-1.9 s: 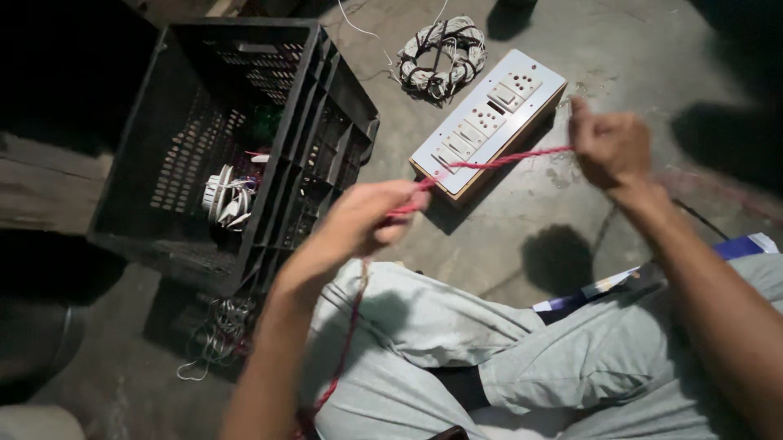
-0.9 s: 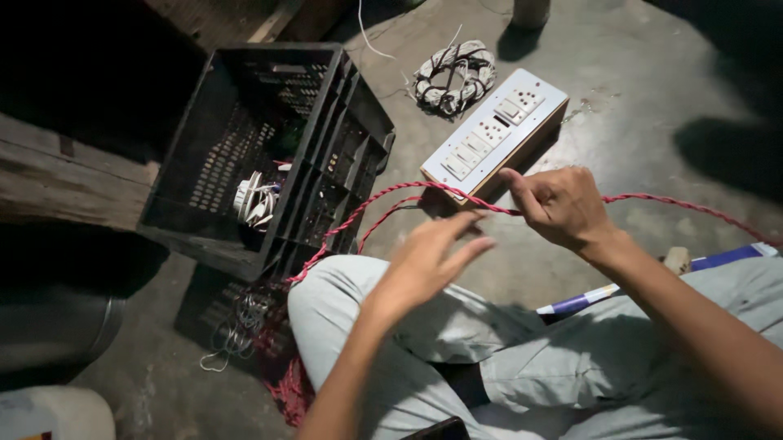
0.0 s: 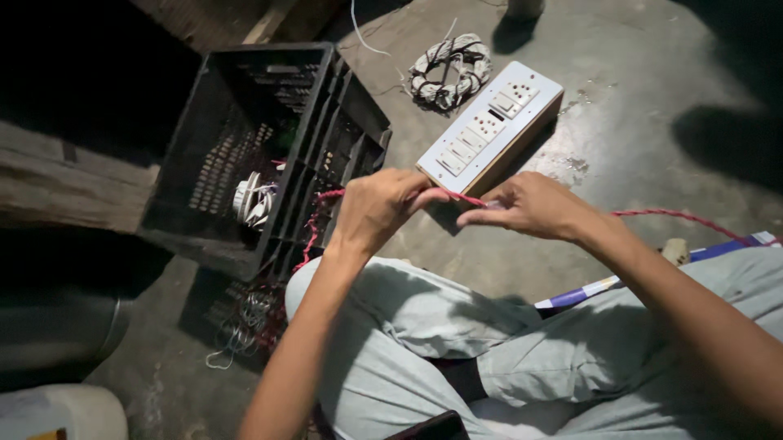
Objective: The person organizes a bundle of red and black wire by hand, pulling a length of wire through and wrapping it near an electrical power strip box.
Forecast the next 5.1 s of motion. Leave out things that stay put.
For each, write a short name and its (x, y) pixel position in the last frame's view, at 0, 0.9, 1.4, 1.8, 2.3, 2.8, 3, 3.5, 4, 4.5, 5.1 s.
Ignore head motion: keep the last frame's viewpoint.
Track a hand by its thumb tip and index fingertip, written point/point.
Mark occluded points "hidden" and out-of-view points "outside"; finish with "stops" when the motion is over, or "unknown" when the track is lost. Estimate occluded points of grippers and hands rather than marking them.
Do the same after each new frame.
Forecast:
red twisted wire: (459, 197) (372, 241) (343, 264) (372, 265) (391, 253) (440, 217) (417, 231) (399, 230) (377, 210) (426, 190) (420, 227)
small clear plastic piece: hidden (474, 234) (489, 249) (503, 192) (491, 200) (479, 224) (461, 239) (567, 174) (529, 170) (506, 188) (472, 218)
left hand: (442, 196)/(427, 186) (328, 256)/(319, 251) (219, 295)/(212, 287) (242, 336)/(234, 324) (346, 261)/(340, 247) (425, 222)/(424, 219) (390, 238)/(390, 233) (307, 258)/(310, 253) (252, 254)/(259, 249) (392, 233)/(374, 201) (384, 233)/(386, 232)
right hand: (469, 224)/(487, 217) (463, 207)/(451, 209) (479, 280)/(484, 271) (505, 202)/(500, 184) (474, 212)/(474, 189) (459, 245)/(464, 215) (451, 256)/(465, 235) (556, 205)/(568, 177) (524, 180)/(536, 163) (494, 192)/(508, 177) (456, 241)/(460, 225)

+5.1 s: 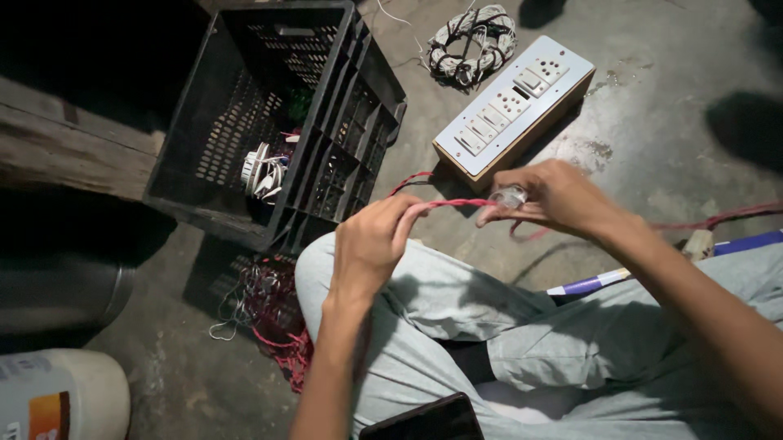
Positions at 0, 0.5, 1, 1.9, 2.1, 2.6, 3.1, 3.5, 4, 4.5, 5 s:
red twisted wire: (455, 203) (433, 219) (417, 227) (441, 249) (380, 266) (460, 222) (466, 226) (427, 207) (405, 253) (498, 223) (512, 201)
small clear plastic piece: (509, 197) (506, 207) (492, 282) hidden hidden hidden (542, 184) (496, 247) hidden hidden hidden
left hand: (420, 206)/(421, 206) (380, 234)/(381, 232) (356, 229)/(364, 228) (393, 220)/(385, 195) (500, 221)/(481, 194) (440, 231)/(444, 227) (428, 236)/(436, 233) (368, 215)/(378, 207) (299, 254)/(302, 244) (495, 228)/(493, 239) (474, 196)/(481, 190)
right hand: (491, 220)/(494, 204) (523, 164)/(489, 189) (488, 211)/(464, 258) (508, 181)/(533, 203) (511, 176)/(534, 197) (482, 198)/(491, 215) (550, 135)/(525, 176) (485, 199)/(488, 257) (496, 202)/(514, 214) (490, 198)/(503, 208) (584, 107)/(594, 129)

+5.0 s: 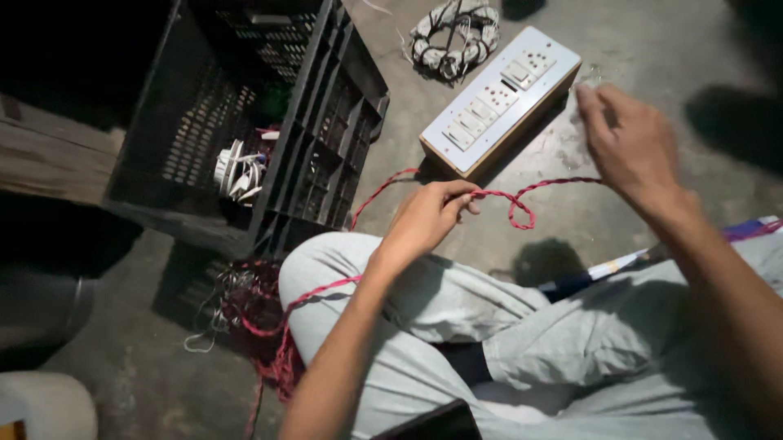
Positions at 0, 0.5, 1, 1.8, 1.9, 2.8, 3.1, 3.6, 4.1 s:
red twisted wire: (502, 196) (533, 218) (520, 154) (499, 98) (510, 87) (508, 110) (488, 147) (520, 111) (526, 168)
small clear plastic piece: hidden (562, 167) (571, 156) (598, 141) (603, 137) (595, 131) (553, 187) (626, 119) hidden
left hand: (463, 192)/(469, 185) (527, 205)/(530, 224) (499, 160)/(509, 170) (461, 140)/(474, 140) (465, 129)/(466, 151) (469, 127)/(472, 137) (462, 134)/(448, 138) (472, 147)/(478, 148) (521, 173)/(522, 167)
right hand: (573, 98)/(582, 120) (541, 178)/(546, 168) (550, 157)/(548, 132) (531, 164)/(528, 160) (566, 131)/(569, 119) (564, 130)/(568, 118) (531, 186)/(528, 175) (592, 114)/(601, 104) (545, 142)/(523, 134)

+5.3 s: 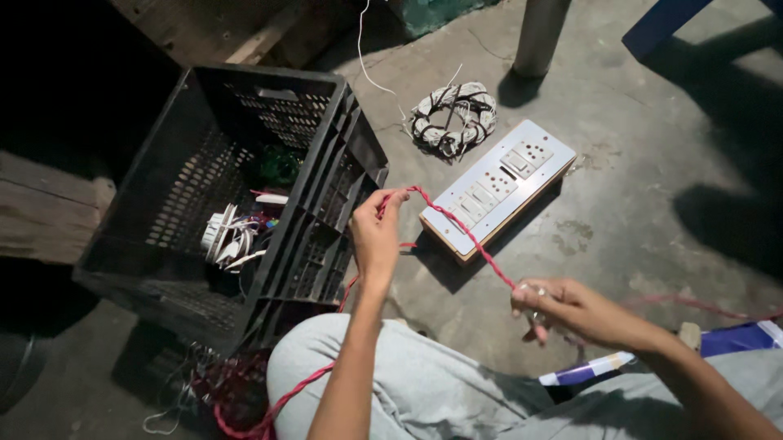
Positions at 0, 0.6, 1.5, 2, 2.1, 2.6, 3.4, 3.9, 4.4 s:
red twisted wire: (459, 225) (532, 257) (369, 387) (410, 375) (451, 341) (506, 309) (494, 257) (412, 272) (419, 346)
small clear plastic piece: (533, 306) (526, 307) (514, 308) (537, 304) (545, 303) (539, 293) (530, 281) hidden hidden
left hand: (397, 192)/(401, 190) (521, 266)/(507, 257) (222, 411)/(209, 384) (325, 378)/(326, 356) (424, 367)/(415, 340) (486, 313)/(497, 305) (484, 256)/(489, 253) (275, 269)/(288, 267) (284, 340)/(276, 351)
right hand: (522, 295)/(519, 317) (567, 230)/(569, 265) (496, 310)/(498, 309) (522, 300)/(524, 298) (530, 296)/(530, 292) (534, 294)/(529, 274) (512, 279)/(523, 292) (544, 257)/(564, 288) (530, 288)/(555, 311)

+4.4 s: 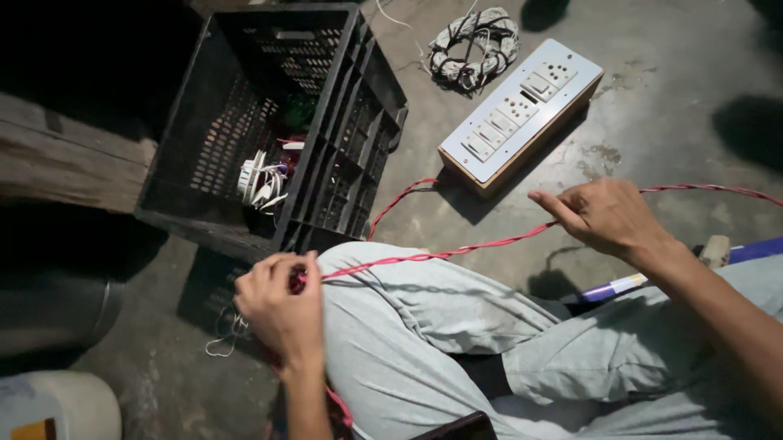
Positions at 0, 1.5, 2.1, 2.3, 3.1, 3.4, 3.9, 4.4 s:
red twisted wire: (428, 257) (524, 211) (536, 180) (517, 170) (518, 191) (543, 176) (548, 174) (534, 180)
small clear plastic piece: hidden (556, 214) (573, 180) hidden hidden hidden (584, 186) hidden
left hand: (304, 252)/(297, 260) (528, 194)/(550, 203) (519, 181)/(542, 191) (497, 172)/(523, 170) (501, 181)/(515, 194) (524, 193)/(544, 195) (535, 198)/(556, 198) (529, 189)/(547, 189)
right hand: (540, 199)/(568, 224) (568, 157)/(550, 208) (574, 151)/(567, 156) (532, 196)/(529, 190) (526, 225)/(538, 214) (562, 178)/(566, 175) (574, 155)/(573, 148) (538, 212)/(534, 196)

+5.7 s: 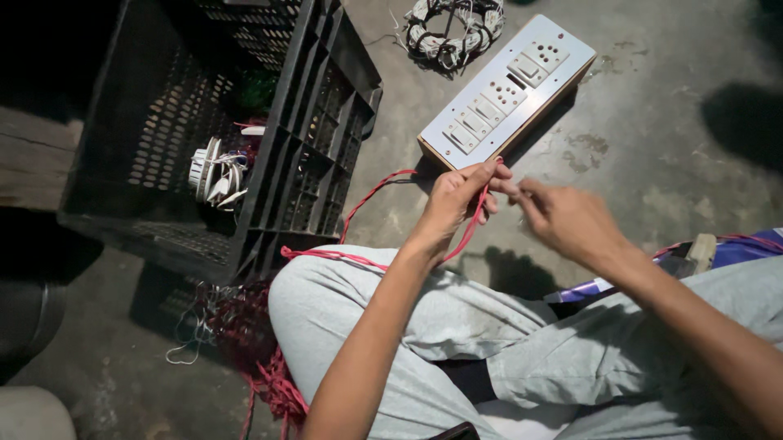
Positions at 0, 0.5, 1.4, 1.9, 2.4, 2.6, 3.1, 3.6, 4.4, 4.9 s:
red twisted wire: (486, 189) (494, 171) (542, 168) (546, 173) (506, 168) (471, 165) (363, 228) (412, 273) (406, 167) (370, 180)
small clear plastic piece: hidden hidden (579, 183) (628, 129) (539, 193) (537, 195) hidden hidden hidden (485, 179)
left hand: (488, 164)/(511, 176) (463, 157)/(470, 160) (525, 200)/(530, 202) (510, 189)/(506, 191) (486, 165)/(484, 162) (419, 147)/(420, 139) (115, 271)/(116, 261) (184, 319)/(178, 293) (321, 176)/(301, 184) (261, 177)/(244, 168)
right hand: (519, 200)/(519, 196) (526, 206)/(521, 206) (576, 154)/(560, 156) (661, 96)/(635, 104) (509, 184)/(518, 207) (509, 200)/(535, 216) (552, 208)/(564, 184) (561, 171)/(580, 161) (501, 172)/(512, 163) (467, 211)/(475, 168)

